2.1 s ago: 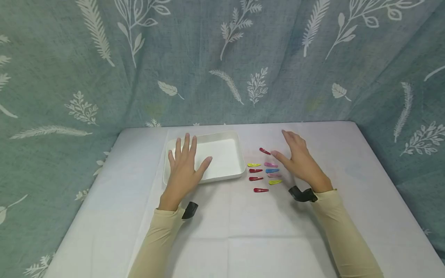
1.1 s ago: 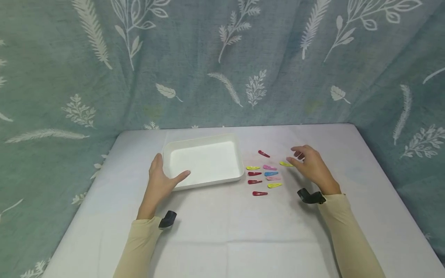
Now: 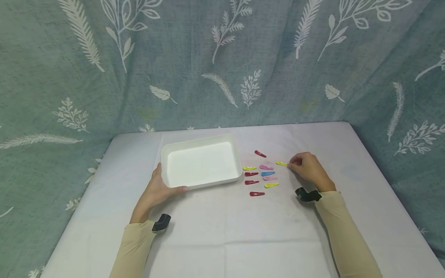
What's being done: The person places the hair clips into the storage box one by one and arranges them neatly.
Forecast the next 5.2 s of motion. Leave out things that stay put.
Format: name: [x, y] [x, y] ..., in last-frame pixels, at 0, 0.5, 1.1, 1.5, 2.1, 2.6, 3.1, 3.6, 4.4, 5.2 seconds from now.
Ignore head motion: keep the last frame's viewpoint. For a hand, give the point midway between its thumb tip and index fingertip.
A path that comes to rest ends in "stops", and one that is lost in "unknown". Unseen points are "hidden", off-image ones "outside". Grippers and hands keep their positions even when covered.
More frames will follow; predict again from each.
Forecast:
yellow hair clip: [282, 164] [281, 163] [281, 163] [281, 164] [280, 165] [276, 164] [270, 161] [257, 156] [241, 148] [223, 143]
right hand: [280, 165] [280, 165] [279, 166] [280, 165] [277, 164] [274, 165] [266, 161] [255, 156] [239, 149] [222, 142]

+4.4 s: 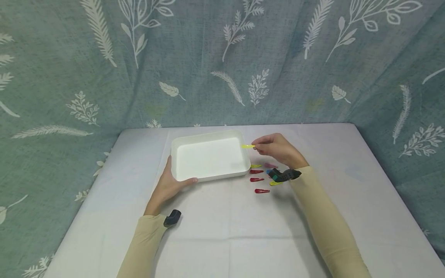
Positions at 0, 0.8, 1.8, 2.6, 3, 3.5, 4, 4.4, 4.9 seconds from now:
yellow hair clip: [248, 146] [231, 141] [212, 140] [204, 145] [202, 147] [201, 153] [201, 155] stops
right hand: [246, 147] [229, 139] [211, 140] [203, 144] [200, 148] [200, 150] [199, 152] stops

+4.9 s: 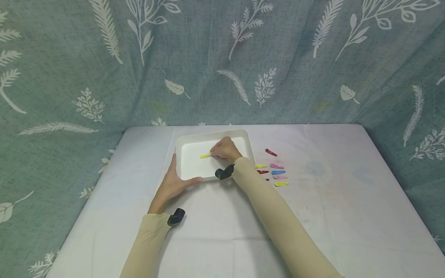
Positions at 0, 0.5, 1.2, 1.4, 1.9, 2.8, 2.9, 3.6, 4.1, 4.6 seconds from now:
right hand: [203, 153] [204, 153] [208, 147] [211, 143] [229, 134] [266, 140] [267, 141] [272, 149] [269, 154] [267, 156]

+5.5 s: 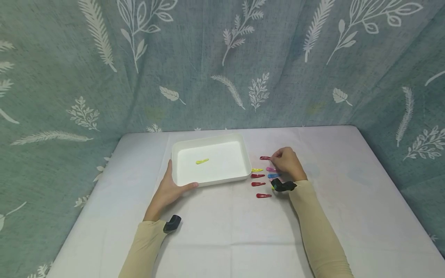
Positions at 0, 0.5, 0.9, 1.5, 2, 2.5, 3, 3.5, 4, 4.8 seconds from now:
red hair clip: [266, 158] [265, 158] [265, 157] [260, 154] [250, 153] [239, 151] [226, 152] [219, 154] [212, 156] [205, 162]
right hand: [264, 160] [263, 158] [261, 155] [258, 153] [248, 153] [237, 150] [224, 151] [217, 153] [210, 154] [203, 160]

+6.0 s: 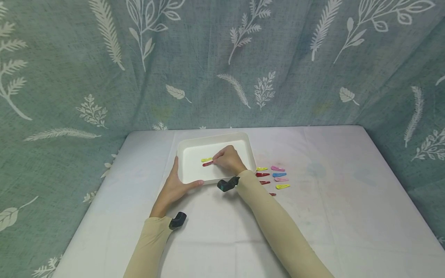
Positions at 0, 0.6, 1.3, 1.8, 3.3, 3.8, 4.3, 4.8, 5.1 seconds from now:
right hand: [206, 161] [205, 161] [207, 160] [213, 149] [270, 149] [275, 156] [277, 161] [277, 165] [277, 166]

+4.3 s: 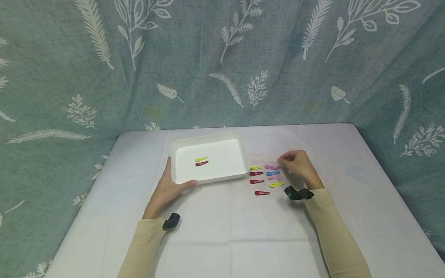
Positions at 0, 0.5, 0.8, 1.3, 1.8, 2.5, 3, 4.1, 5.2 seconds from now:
pink hair clip: [271, 167] [271, 167] [271, 167] [271, 167] [271, 166] [273, 166] [272, 165] [260, 161] [237, 155]
right hand: [270, 160] [270, 164] [270, 165] [268, 168] [268, 169] [270, 166] [269, 163] [258, 160] [236, 154]

